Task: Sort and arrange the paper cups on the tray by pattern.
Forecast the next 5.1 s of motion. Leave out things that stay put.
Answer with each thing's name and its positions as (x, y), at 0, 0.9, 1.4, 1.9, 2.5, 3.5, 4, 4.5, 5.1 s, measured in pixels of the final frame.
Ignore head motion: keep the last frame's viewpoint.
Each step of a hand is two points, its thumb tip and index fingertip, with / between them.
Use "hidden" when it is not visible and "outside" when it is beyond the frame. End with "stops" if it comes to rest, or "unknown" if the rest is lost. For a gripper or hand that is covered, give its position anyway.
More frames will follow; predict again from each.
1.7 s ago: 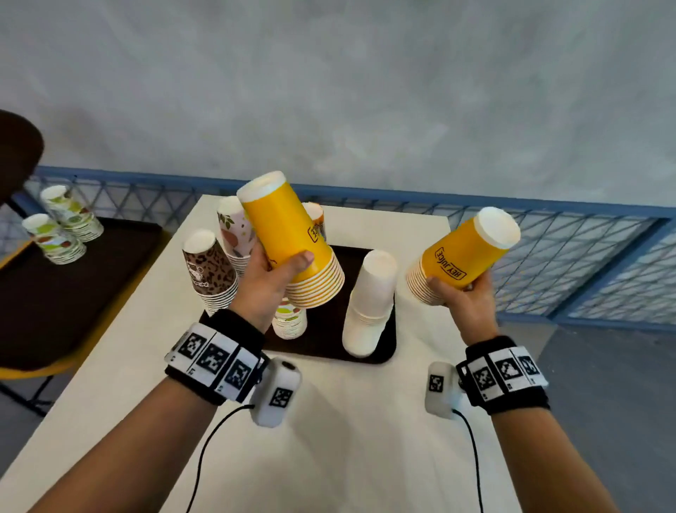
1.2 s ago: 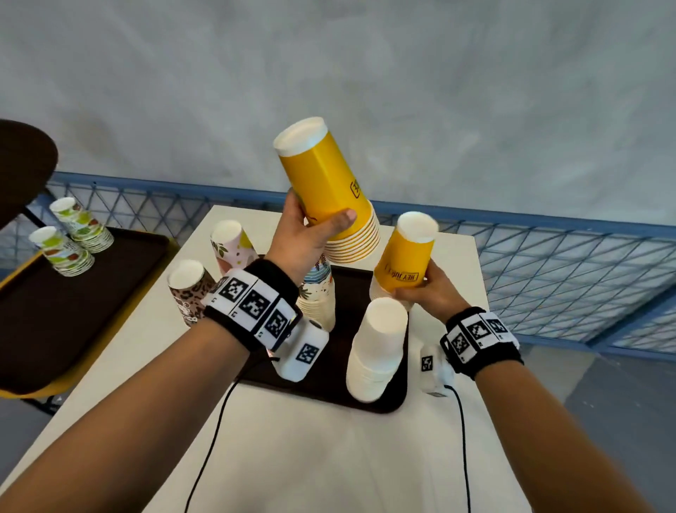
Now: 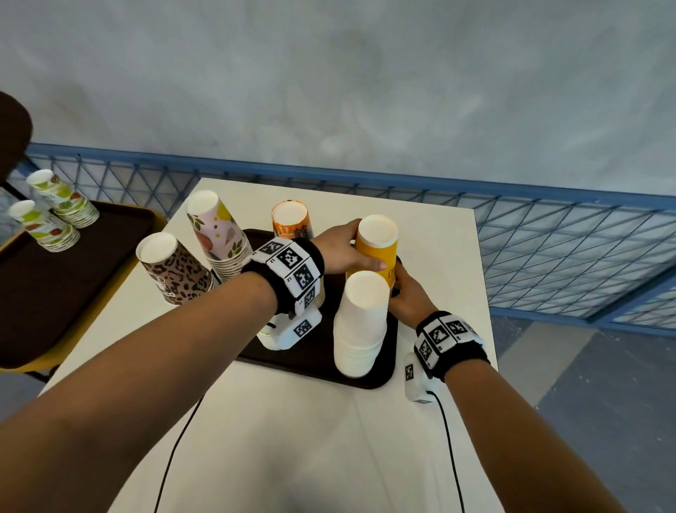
yellow paper cup stack: (376, 250) (382, 268) stops
green Hello Summer cup stack: (62, 198) (62, 198) (62, 198) (62, 198) (59, 196) (15, 260) (59, 320) (140, 292) (226, 246)
green and red fruit-pattern cup stack: (43, 225) (43, 225) (43, 225) (53, 231) (78, 258) (9, 259) (39, 316) (209, 294) (179, 305)
left hand: (386, 266)/(376, 228) (172, 354)/(173, 328) (5, 249)/outside (53, 222)/(42, 208) (53, 182)/(21, 164) (13, 266)/(17, 251) (6, 364)/(88, 319) (133, 332)/(168, 285) (242, 280)/(233, 233)
right hand: (362, 298)/(378, 255) (205, 434)/(205, 411) (42, 294)/(48, 279) (70, 272)/(87, 252) (63, 278)/(91, 248) (21, 288)/(59, 257) (117, 323)/(178, 291) (238, 299)/(278, 270) (282, 348)/(302, 336)

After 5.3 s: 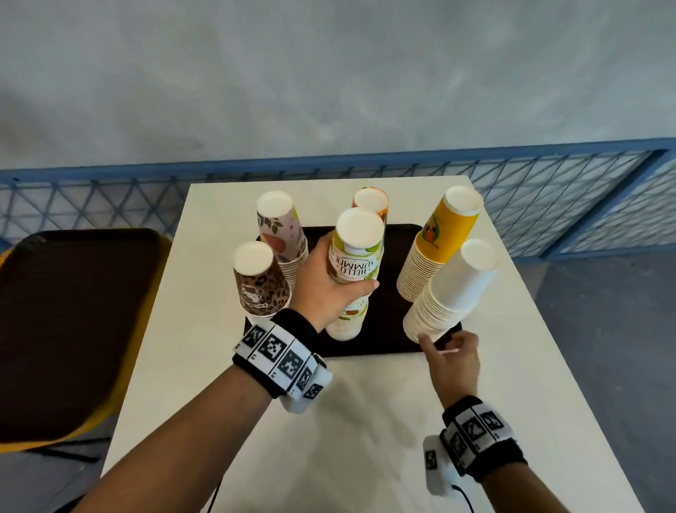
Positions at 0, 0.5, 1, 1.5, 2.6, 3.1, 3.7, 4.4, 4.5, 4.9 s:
yellow paper cup stack: (439, 242) (439, 242) (439, 242) (439, 219) (404, 266) (404, 263) (420, 265) (419, 266) (432, 261) (444, 255)
white paper cup stack: (450, 292) (443, 286) (441, 285) (448, 287) (436, 217) (430, 199) (432, 189) stops
green Hello Summer cup stack: (354, 259) (335, 278) (335, 272) (335, 272) (335, 272) (335, 272) (335, 272) (341, 277) (361, 276) (409, 274)
left hand: (378, 285)/(352, 242) (356, 297)/(324, 261) (415, 284)/(393, 269) (471, 235)/(438, 191) (433, 266)/(403, 227) (432, 267)/(400, 226) (453, 271)/(422, 229) (362, 269)/(320, 243) (385, 273)/(348, 248) (413, 261)/(371, 232)
right hand: (417, 335)/(440, 335) (421, 306)/(457, 275) (428, 312)/(452, 274) (433, 313)/(459, 275) (421, 240)/(443, 208) (416, 225)/(437, 192) (413, 305)/(422, 256) (406, 297)/(429, 255) (417, 288)/(444, 251) (426, 278)/(452, 248)

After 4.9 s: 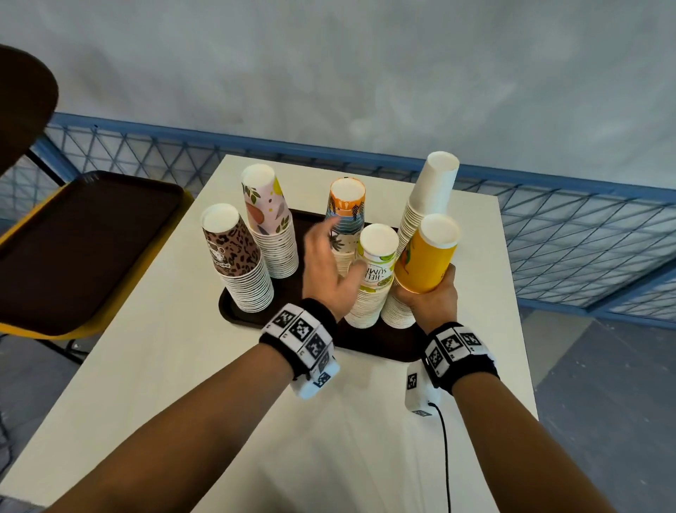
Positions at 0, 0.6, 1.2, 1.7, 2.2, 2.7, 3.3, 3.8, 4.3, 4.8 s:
leopard print cup stack: (237, 257) (237, 257) (237, 257) (237, 257) (237, 257) (237, 257) (237, 257) (250, 259) (341, 278) (349, 271)
pink fruit-pattern cup stack: (269, 220) (269, 220) (269, 220) (269, 220) (269, 220) (269, 220) (269, 220) (269, 220) (269, 220) (279, 207)
orange and blue beach-pattern cup stack: (345, 220) (325, 219) (328, 224) stops
green Hello Summer cup stack: (373, 270) (373, 270) (373, 270) (382, 233) (385, 199) stops
left hand: (367, 255)/(338, 219) (344, 224)/(314, 200) (363, 316)/(337, 261) (401, 264)/(376, 233) (394, 226)/(369, 198) (400, 220)/(371, 194) (336, 297)/(327, 291) (270, 261)/(241, 246) (308, 270)/(287, 236) (293, 229)/(266, 199)
right hand: (392, 281)/(431, 259) (393, 282)/(432, 261) (391, 281)/(432, 260) (398, 285)/(433, 257) (400, 281)/(430, 246) (399, 284)/(429, 249) (401, 292)/(435, 263) (317, 316)/(330, 295) (309, 299)/(352, 269) (326, 292)/(367, 259)

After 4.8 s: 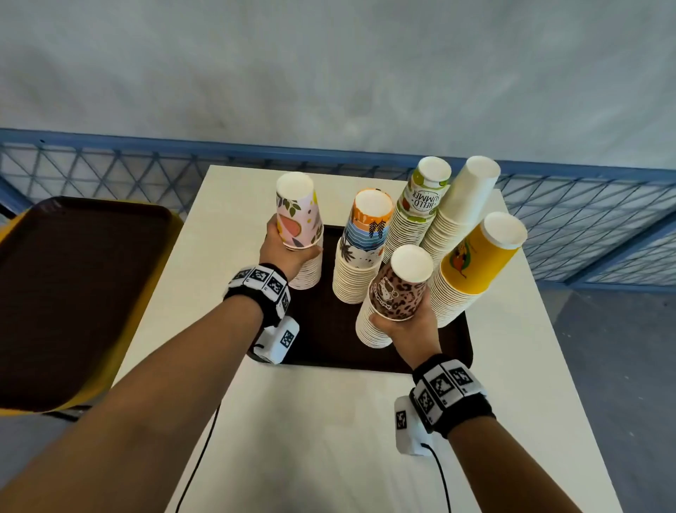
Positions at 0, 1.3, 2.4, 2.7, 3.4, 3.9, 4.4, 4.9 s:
leopard print cup stack: (395, 293) (377, 241) (369, 218) (369, 218) (369, 218) (369, 217) (374, 212) (374, 204)
pink fruit-pattern cup stack: (300, 226) (302, 221) (300, 217) (313, 217) (316, 218) (323, 197) (334, 191) (333, 186)
orange and blue beach-pattern cup stack: (362, 245) (278, 275) (274, 273) (268, 257) (264, 231) stops
left hand: (320, 250)/(283, 218) (301, 289)/(272, 244) (295, 297)/(266, 256) (290, 280)/(263, 243) (322, 284)/(309, 269) (338, 204)/(302, 157) (349, 187)/(315, 156) (346, 183)/(316, 152)
right hand: (370, 317)/(407, 275) (357, 266)/(390, 233) (278, 251)/(318, 214) (293, 250)/(327, 218) (353, 257)/(391, 237) (344, 254)/(386, 246) (349, 251)/(381, 258) (350, 246)/(381, 249)

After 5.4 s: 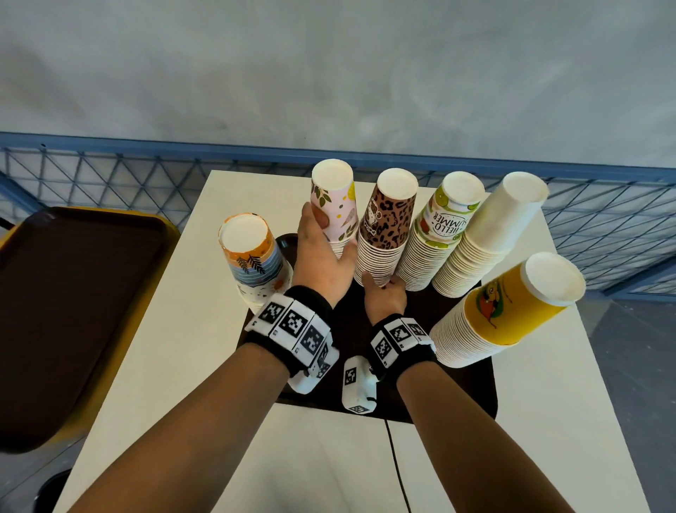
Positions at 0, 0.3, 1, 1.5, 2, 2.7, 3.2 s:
yellow paper cup stack: (505, 310) (505, 310) (486, 298) (387, 273) (385, 272) (262, 267) (275, 244)
orange and blue beach-pattern cup stack: (256, 260) (256, 260) (265, 269) (277, 223) (281, 207) (246, 184) (246, 184)
left hand: (351, 241)/(312, 204) (345, 312)/(323, 284) (297, 286)/(246, 252) (300, 249)/(264, 213) (302, 235)/(270, 194) (271, 302)/(247, 257) (270, 280)/(252, 245)
right hand: (366, 273)/(390, 276) (387, 317)/(401, 314) (437, 312)/(506, 297) (353, 301)/(402, 265) (351, 301)/(393, 265) (264, 324)/(290, 271) (278, 301)/(305, 262)

